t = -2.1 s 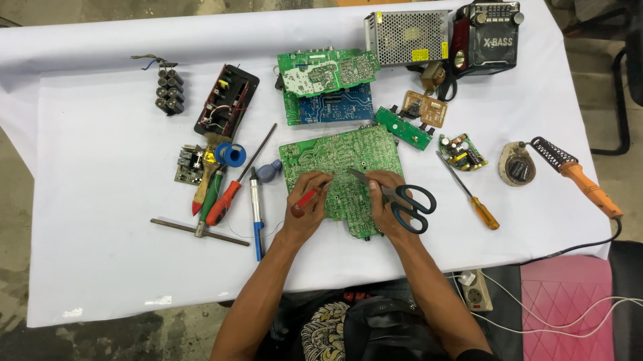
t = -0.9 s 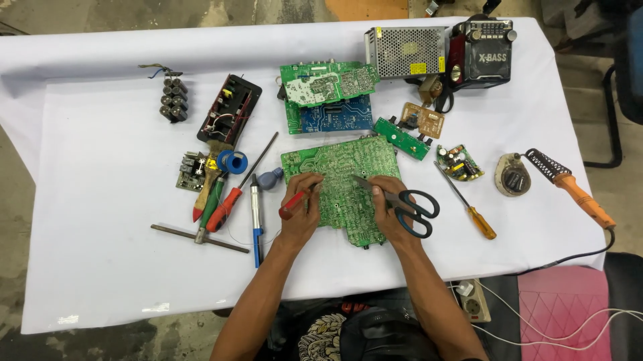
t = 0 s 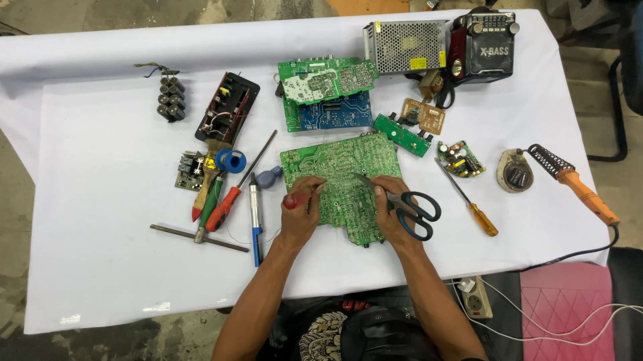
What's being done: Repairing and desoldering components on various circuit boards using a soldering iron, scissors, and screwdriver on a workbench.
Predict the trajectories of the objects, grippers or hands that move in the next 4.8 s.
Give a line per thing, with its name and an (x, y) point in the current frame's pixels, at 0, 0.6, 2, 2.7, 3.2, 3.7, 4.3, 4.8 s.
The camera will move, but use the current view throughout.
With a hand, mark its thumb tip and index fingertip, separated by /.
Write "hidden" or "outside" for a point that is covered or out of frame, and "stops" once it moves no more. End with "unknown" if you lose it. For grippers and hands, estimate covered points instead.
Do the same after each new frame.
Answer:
small translucent red screwdriver: (301, 196) (305, 196) (306, 194) (308, 199) (308, 201) (307, 206) (307, 202) (311, 209)
left hand: (320, 185)/(320, 190) (323, 187)/(322, 192) (323, 190)/(324, 192) (330, 196)/(333, 198) stops
right hand: (379, 185)/(372, 180) (377, 191)/(368, 188) (385, 191)/(376, 189) (380, 201)/(371, 201) (385, 195)/(375, 194) stops

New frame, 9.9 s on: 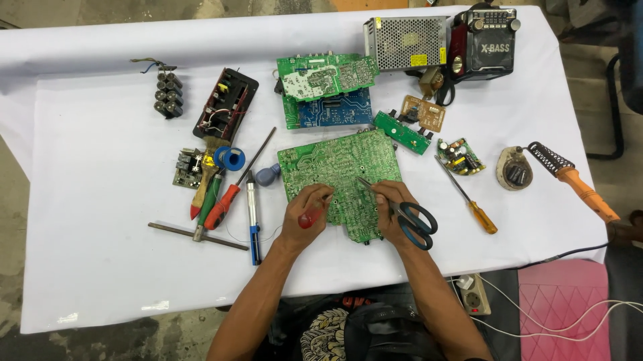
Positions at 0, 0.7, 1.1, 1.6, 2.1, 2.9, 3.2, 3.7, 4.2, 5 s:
black and blue handled scissors: (397, 208) (375, 201) (372, 209) (377, 209) (382, 199) (382, 199) (383, 197) (384, 197) (385, 197) (389, 194)
small translucent red screwdriver: (312, 211) (291, 185) (303, 196) (304, 208) (305, 204) (306, 205) (305, 204) (308, 206) (304, 206) (302, 202)
left hand: (330, 196)/(333, 191) (315, 182)/(320, 180) (321, 184)/(325, 179) (324, 187)/(328, 180) (324, 187)/(328, 182) (324, 186)/(327, 182) (324, 186)/(327, 182) (324, 187)/(328, 182) (322, 185)/(326, 180) (320, 184)/(324, 179)
right hand: (381, 193)/(370, 187) (356, 187)/(344, 184) (353, 189)/(343, 183) (358, 189)/(348, 180) (368, 183)/(355, 177) (365, 184)/(355, 178) (369, 181)/(357, 177) (369, 180)/(358, 176) (371, 180)/(359, 175) (374, 179)/(362, 175)

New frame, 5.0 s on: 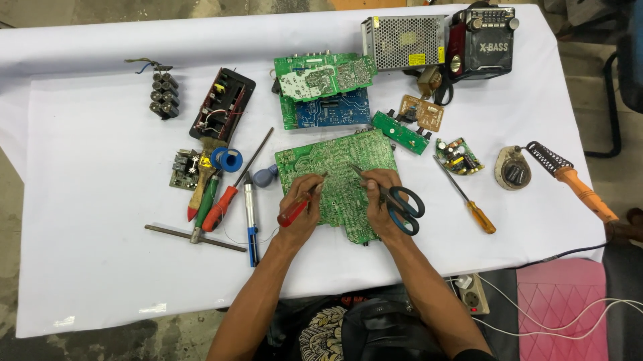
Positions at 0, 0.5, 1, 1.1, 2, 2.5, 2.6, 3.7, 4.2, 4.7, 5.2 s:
black and blue handled scissors: (388, 195) (388, 194) (376, 203) (378, 203) (390, 194) (393, 190) (397, 189) (408, 195) stops
right hand: (372, 179)/(360, 175) (378, 178)/(364, 174) (359, 191)/(347, 190) (361, 191)/(347, 192) (374, 182)/(364, 178) (375, 181)/(363, 181) (379, 178)/(367, 177) (391, 180)/(378, 178) (395, 178)/(383, 176) (387, 184)/(375, 180) (390, 181)/(380, 176)

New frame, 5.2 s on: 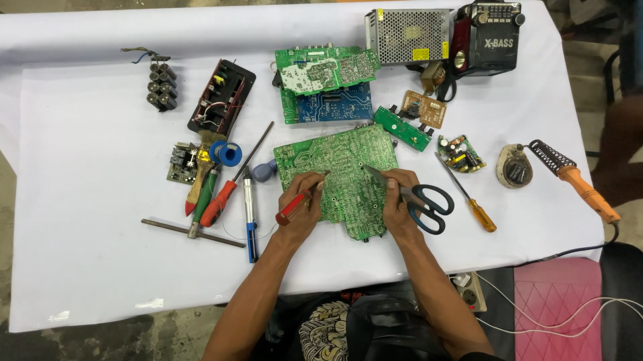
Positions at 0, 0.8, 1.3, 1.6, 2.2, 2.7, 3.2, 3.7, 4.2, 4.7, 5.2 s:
black and blue handled scissors: (408, 195) (405, 196) (411, 194) (415, 192) (415, 194) (410, 196) (401, 198) (405, 202) (401, 204) (400, 207) (399, 210)
small translucent red screwdriver: (298, 201) (301, 202) (298, 201) (297, 201) (296, 201) (297, 202) (300, 204) (303, 203) (309, 206) (308, 212) (307, 206)
left hand: (320, 182)/(323, 179) (321, 182)/(324, 178) (318, 181)/(320, 178) (317, 181)/(320, 178) (316, 180)/(318, 177) (317, 180)/(319, 178) (321, 183)/(324, 180) (322, 184)/(324, 181) (332, 190)/(334, 187) stops
right hand: (393, 179)/(382, 173) (390, 180)/(380, 175) (398, 178)/(387, 173) (404, 177)/(392, 171) (402, 177)/(389, 173) (396, 180)/(383, 176) (389, 181)/(377, 177) (389, 186)/(375, 185) (383, 191)/(370, 190) (381, 196)/(369, 195) (378, 197)/(367, 193)

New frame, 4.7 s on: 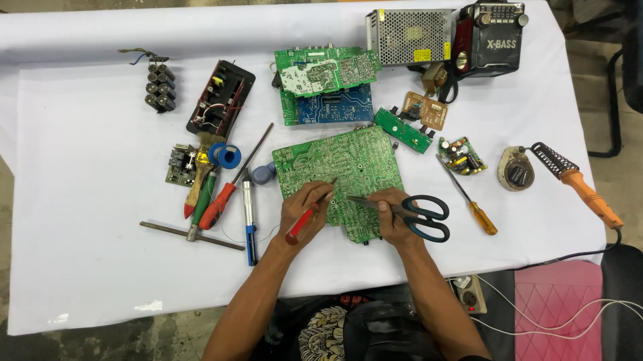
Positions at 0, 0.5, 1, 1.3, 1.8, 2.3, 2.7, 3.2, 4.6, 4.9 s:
black and blue handled scissors: (401, 211) (399, 213) (394, 211) (385, 214) stops
right hand: (382, 199)/(369, 199) (378, 200)/(367, 196) (375, 200)/(363, 197) (365, 204)/(353, 197) (359, 208)/(349, 205) (360, 208)/(350, 205) (360, 208)/(351, 204) (360, 208)/(349, 203) (359, 203)/(349, 197) (360, 202)/(348, 196)

